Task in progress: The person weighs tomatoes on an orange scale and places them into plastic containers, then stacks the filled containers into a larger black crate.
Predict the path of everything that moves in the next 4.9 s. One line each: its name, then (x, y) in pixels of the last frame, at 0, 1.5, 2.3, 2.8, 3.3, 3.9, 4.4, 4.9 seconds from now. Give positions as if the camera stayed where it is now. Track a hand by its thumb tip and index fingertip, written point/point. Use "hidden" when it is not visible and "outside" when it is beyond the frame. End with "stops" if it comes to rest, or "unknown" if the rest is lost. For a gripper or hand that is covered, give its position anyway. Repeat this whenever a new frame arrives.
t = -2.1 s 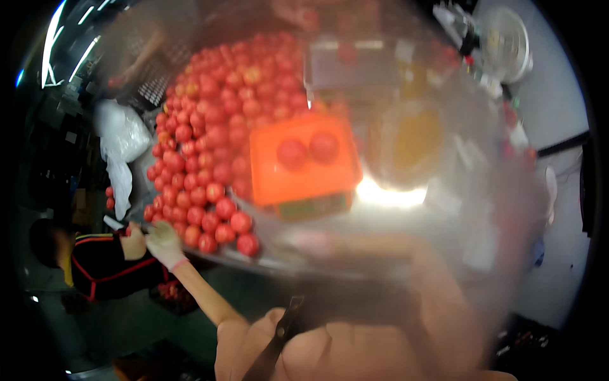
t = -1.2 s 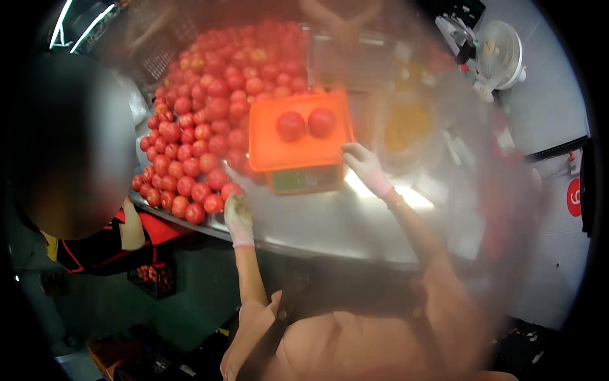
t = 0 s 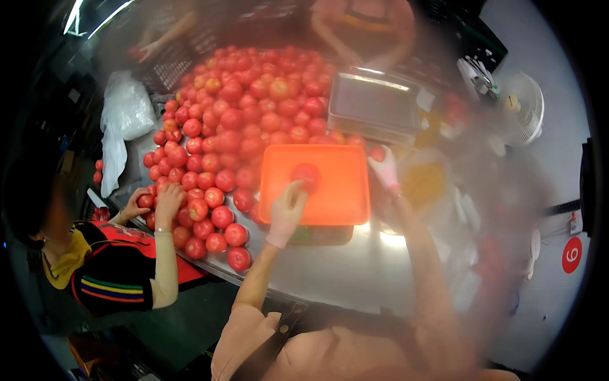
large red tomato: (305, 176) (292, 177) (300, 167) (299, 161) stops
left hand: (300, 196)/(299, 183) (263, 153)/(260, 136) (212, 126)/(202, 116) (200, 143)/(189, 138) (196, 141)/(185, 136) (201, 130)/(194, 123) (169, 126)/(174, 124) (179, 99)/(182, 93)
right hand: (367, 158)/(380, 145) (302, 198)/(304, 166) (307, 185)/(309, 152) (324, 195)/(335, 163) (320, 251)/(317, 247) (344, 268)/(345, 270) stops

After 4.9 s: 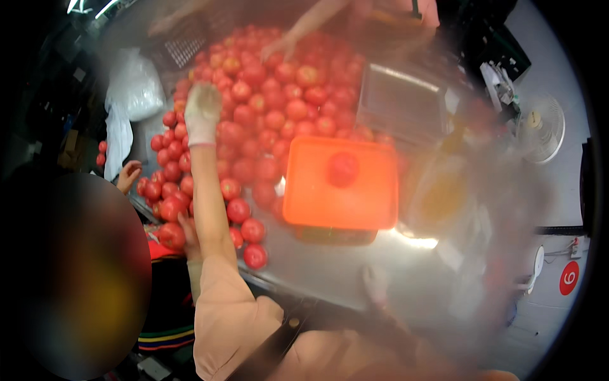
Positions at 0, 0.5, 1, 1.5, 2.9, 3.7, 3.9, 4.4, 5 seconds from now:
small red tomato: hidden hidden (301, 138) (312, 171) (307, 171) stops
small red tomato: hidden hidden hidden hidden hidden (318, 187) (316, 186) (316, 186) (298, 268)
left hand: (204, 88)/(207, 82) (280, 113)/(274, 90) (303, 148)/(298, 121) (316, 181)/(312, 156) (304, 112)/(292, 92) (304, 198)/(290, 174) (237, 197)/(221, 186) (237, 216)/(225, 204) (261, 204)/(250, 189)
right hand: (366, 270)/(366, 270) (366, 270)/(365, 271) (366, 270)/(365, 271) (368, 265)/(368, 266) (364, 269)/(363, 270) (358, 258)/(358, 258) (357, 257)/(357, 256) (344, 226)/(349, 214) (299, 270)/(292, 254)

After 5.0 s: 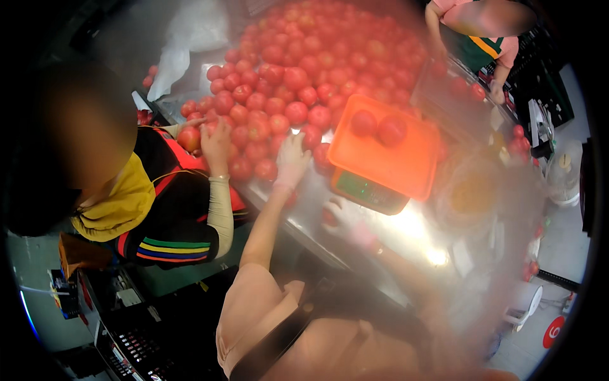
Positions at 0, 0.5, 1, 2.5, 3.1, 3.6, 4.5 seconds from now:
small red tomato: (330, 216) (334, 215) (361, 153) stops
left hand: (307, 152)/(301, 135) (349, 126)/(355, 124) (318, 141)/(311, 128) (309, 197)/(306, 181) (307, 197)/(302, 183) (328, 85)/(322, 77) (299, 37)/(276, 28)
right hand: (326, 225)/(325, 206) (326, 230)/(333, 205) (382, 242)/(387, 233) (364, 239)/(365, 235) (359, 242)/(359, 239) (361, 247)/(361, 243) (358, 266)/(359, 261)

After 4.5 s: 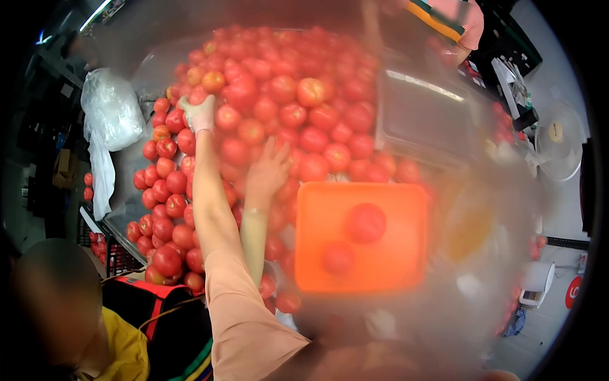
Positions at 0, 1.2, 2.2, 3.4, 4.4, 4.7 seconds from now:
small red tomato: (198, 96) (326, 247) stops
left hand: (218, 99)/(190, 97) (235, 262)/(231, 253) (306, 302)/(303, 295) (305, 304)/(300, 298) (375, 314)/(373, 299) (384, 302)/(382, 288)
right hand: (368, 322)/(367, 317) (467, 239)/(473, 230) (501, 173)/(498, 176) (527, 184)/(528, 182) (420, 312)/(423, 309) (392, 315)/(397, 310)

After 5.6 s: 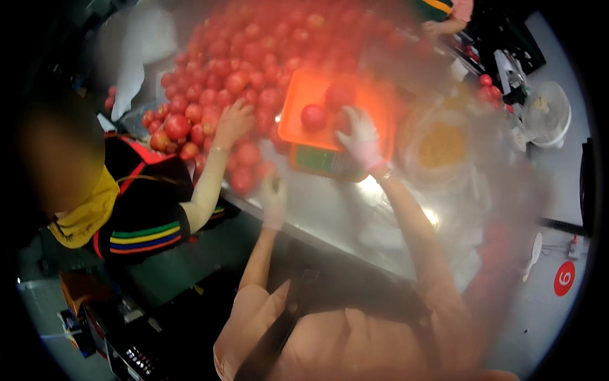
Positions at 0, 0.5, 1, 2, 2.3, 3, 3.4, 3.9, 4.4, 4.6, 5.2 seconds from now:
large red tomato: (340, 96) (343, 93) (360, 95) (360, 97) (387, 103) (382, 227) (387, 232) (387, 232) hidden hidden hidden
small red tomato: (344, 122) (352, 128) (352, 128) (352, 128) (352, 128) (352, 128) (351, 122) (397, 255) (391, 262) (393, 264) hidden
small red tomato: (313, 117) (313, 117) (313, 117) (313, 117) (313, 117) (313, 117) (324, 119) (409, 204) (406, 245) (407, 245) hidden
clear plastic clamshell container: (395, 219) (395, 219) (395, 219) (395, 219) (395, 219) (390, 223) (389, 231) (389, 231) (389, 231) (389, 231) (390, 244)
left hand: (281, 178)/(276, 169) (239, 174)/(232, 168) (284, 173)/(271, 156) (262, 191)/(252, 181) (353, 233)/(351, 211) (358, 231)/(359, 211) (330, 131)/(326, 107) (402, 213)/(412, 187) (395, 251)/(411, 239) (395, 250)/(406, 240) (356, 221)/(354, 210)
right hand: (340, 134)/(345, 110) (337, 107)/(338, 79) (351, 104)/(359, 78) (354, 93)/(361, 69) (381, 120)/(390, 96) (380, 228)/(397, 209) (344, 135)/(351, 109) (390, 257)/(399, 237) (383, 270)/(392, 259) (384, 271)/(395, 261) (407, 256)/(415, 241)

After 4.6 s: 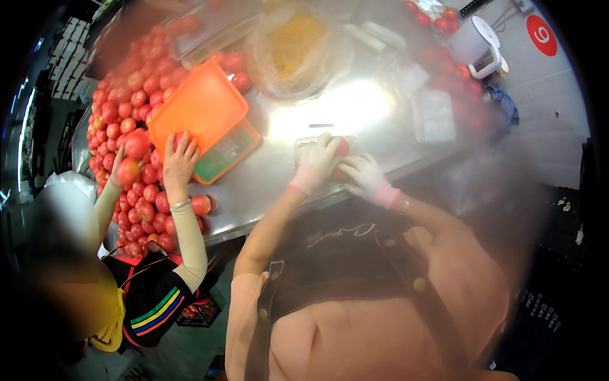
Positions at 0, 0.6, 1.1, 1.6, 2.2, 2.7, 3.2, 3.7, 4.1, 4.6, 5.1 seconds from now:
clear plastic clamshell container: (324, 155) (319, 162) (300, 154) (300, 154) (300, 154) (300, 154) (297, 169) (221, 359) outside hidden hidden
left hand: (338, 160)/(337, 143) (282, 172)/(279, 165) (281, 178)/(284, 169) (287, 155)/(280, 144) (266, 140)/(250, 130) (283, 155)/(284, 154) (306, 163)/(279, 139) (218, 360)/(203, 346) outside outside (274, 205)/(273, 205)
right hand: (347, 184)/(343, 169) (355, 153)/(350, 135) (347, 166)/(347, 163) (289, 60)/(292, 58) (284, 45)/(288, 49) (317, 124)/(319, 125) (312, 125)/(306, 127) (272, 203)/(260, 196) (285, 201)/(267, 201) (305, 211)/(292, 205) (340, 3)/outside

